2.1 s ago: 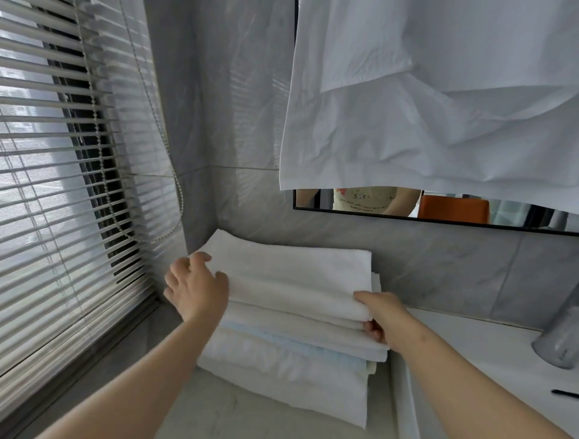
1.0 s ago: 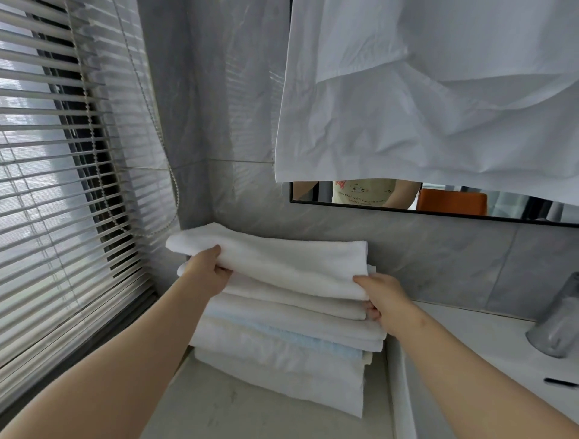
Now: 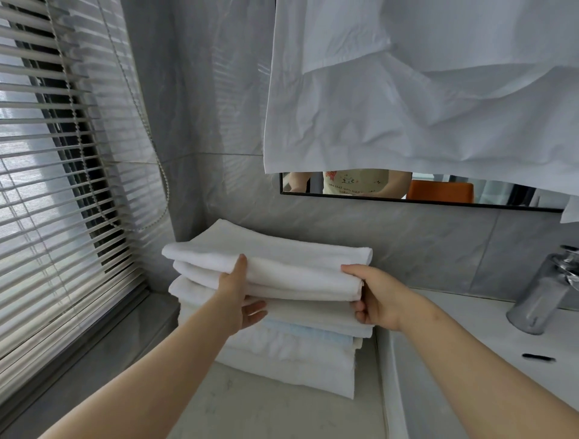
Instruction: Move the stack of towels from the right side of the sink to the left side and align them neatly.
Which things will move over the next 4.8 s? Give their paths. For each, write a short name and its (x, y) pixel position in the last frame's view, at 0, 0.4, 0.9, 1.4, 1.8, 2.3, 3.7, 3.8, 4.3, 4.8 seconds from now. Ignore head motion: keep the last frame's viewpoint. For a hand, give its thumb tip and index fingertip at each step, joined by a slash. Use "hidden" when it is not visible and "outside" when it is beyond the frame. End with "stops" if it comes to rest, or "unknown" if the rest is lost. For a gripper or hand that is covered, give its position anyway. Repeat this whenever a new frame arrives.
stack of folded towels: (276, 276) (277, 281) (275, 286) (273, 288) (276, 275) (280, 282) (280, 288) stops
left hand: (246, 256)/(244, 279) (207, 237)/(190, 255) (188, 247)/(179, 261) (192, 259)/(180, 268) (189, 235)/(169, 239) (206, 258)/(180, 258) (204, 264)/(172, 276) (209, 264)/(175, 286) (227, 262)/(197, 288) (227, 262)/(190, 289)
right hand: (337, 272)/(343, 283) (337, 275)/(334, 277) (339, 268)/(340, 264) (338, 275)/(352, 275) (342, 252)/(342, 257) (353, 271)/(358, 270) (358, 287)/(359, 291) (359, 290)/(361, 298) (358, 293)/(363, 313) (359, 288)/(365, 299)

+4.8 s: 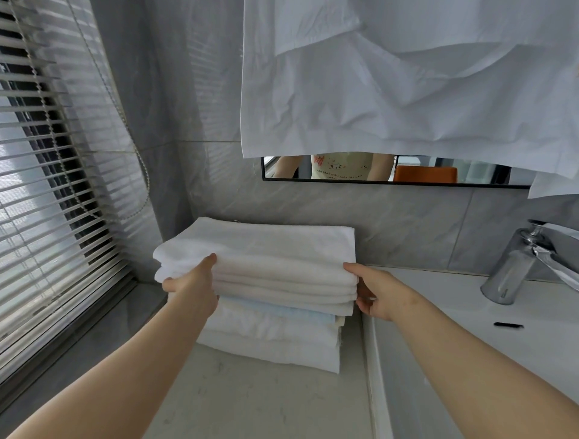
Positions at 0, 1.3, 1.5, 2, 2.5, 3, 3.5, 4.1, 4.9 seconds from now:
left hand: (211, 249)/(176, 276) (194, 244)/(174, 256) (193, 245)/(171, 263) (212, 244)/(193, 272) (256, 251)/(253, 287) (219, 237)/(210, 261) (262, 252)/(222, 279) (208, 232)/(166, 264) (192, 246)/(162, 269)
right hand: (340, 267)/(346, 278) (335, 268)/(333, 266) (335, 273)/(331, 272) (335, 272)/(340, 288) (330, 258)/(330, 261) (332, 263)/(334, 272) (325, 271)/(328, 272) (327, 259)/(323, 267) (315, 268)/(313, 274)

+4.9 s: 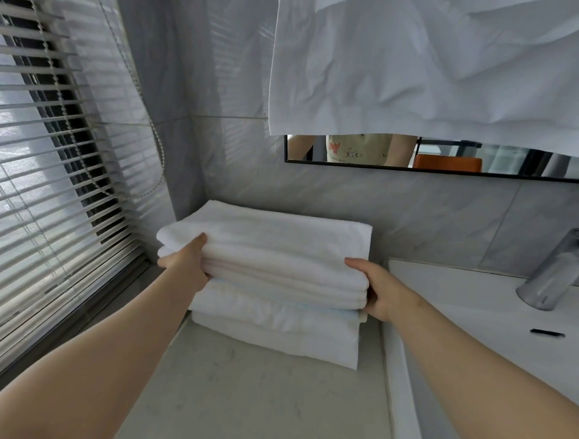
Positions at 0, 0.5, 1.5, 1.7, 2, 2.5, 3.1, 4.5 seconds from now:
left hand: (208, 230)/(176, 251) (215, 231)/(188, 266) (219, 232)/(192, 256) (227, 231)/(222, 267) (249, 222)/(241, 265) (217, 219)/(205, 241) (207, 221)/(192, 244) (207, 221)/(188, 256)
right hand: (339, 260)/(335, 266) (342, 264)/(345, 284) (344, 265)/(342, 273) (335, 250)/(328, 261) (339, 244)/(340, 256) (344, 256)/(338, 264) (338, 257)/(337, 260) (351, 265)/(354, 286)

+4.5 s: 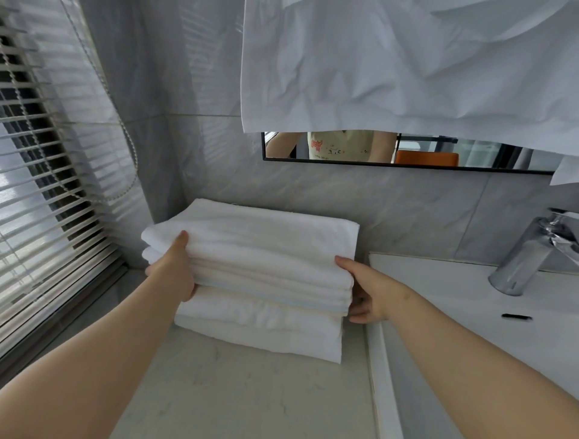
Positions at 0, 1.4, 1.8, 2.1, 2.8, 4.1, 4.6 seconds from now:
stack of folded towels: (260, 261) (261, 260) (252, 251) (252, 256) (251, 264) (249, 266) (247, 268)
left hand: (184, 221)/(166, 258) (194, 224)/(165, 254) (176, 225)/(158, 243) (171, 226)/(150, 246) (265, 261)/(264, 242) (217, 291)/(229, 232) (228, 299)/(237, 240)
right hand: (331, 260)/(334, 281) (324, 249)/(316, 256) (317, 242)/(317, 238) (320, 246)/(315, 247) (273, 295)/(267, 248) (256, 290)/(250, 239) (245, 302)/(245, 244)

